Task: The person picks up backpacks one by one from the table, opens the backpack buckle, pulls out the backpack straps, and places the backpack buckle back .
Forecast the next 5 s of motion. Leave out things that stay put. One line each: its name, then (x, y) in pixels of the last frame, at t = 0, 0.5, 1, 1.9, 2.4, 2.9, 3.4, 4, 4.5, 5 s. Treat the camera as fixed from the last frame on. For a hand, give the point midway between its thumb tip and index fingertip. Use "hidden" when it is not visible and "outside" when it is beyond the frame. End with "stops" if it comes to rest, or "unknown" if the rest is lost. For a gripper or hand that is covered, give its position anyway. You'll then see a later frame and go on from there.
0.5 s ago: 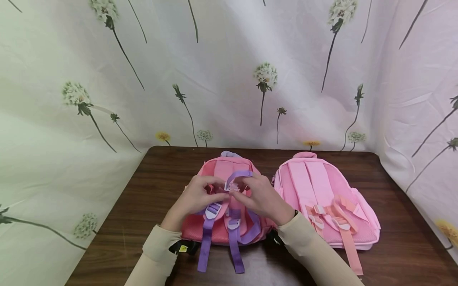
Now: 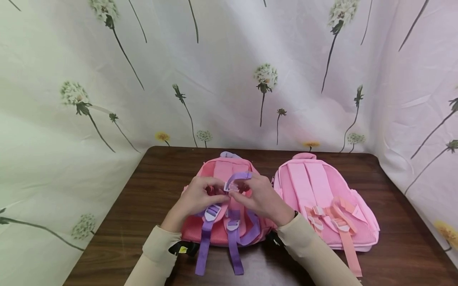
purple backpack strap with white buckle: (230, 187) (230, 188) (231, 188) (232, 185) (233, 184) (235, 181) (236, 179) (234, 181) (232, 187) (232, 188)
left hand: (220, 194) (220, 197) (221, 196) (222, 198) (222, 198) (222, 200) (221, 201) (220, 204) (216, 191) (214, 188)
right hand: (221, 189) (221, 191) (220, 192) (223, 188) (224, 185) (227, 181) (229, 179) (225, 183) (221, 188) (222, 191)

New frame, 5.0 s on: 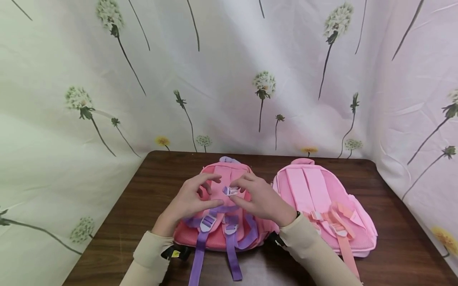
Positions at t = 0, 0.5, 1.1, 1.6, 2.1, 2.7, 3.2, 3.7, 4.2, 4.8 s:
peach-pink backpack strap with white buckle: (316, 216) (316, 216) (316, 216) (316, 216) (316, 216) (316, 216) (316, 216) (317, 210) (318, 208) (320, 208)
left hand: (213, 191) (211, 190) (213, 190) (227, 190) (253, 196) (285, 205) (294, 208) stops
right hand: (221, 194) (219, 193) (234, 187) (260, 186) (288, 190) (302, 201) (305, 215) (310, 215) (312, 211) (314, 204)

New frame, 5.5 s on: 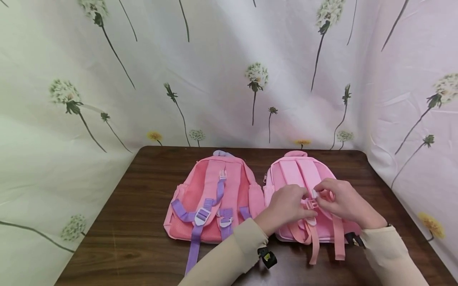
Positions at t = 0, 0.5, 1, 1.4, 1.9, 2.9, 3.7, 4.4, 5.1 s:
peach-pink backpack strap with white buckle: (311, 203) (312, 202) (306, 194) (303, 190) (301, 189) stops
left hand: (303, 208) (305, 205) (295, 193) (291, 187) stops
right hand: (306, 197) (309, 195) (308, 195) (305, 197) (297, 192) stops

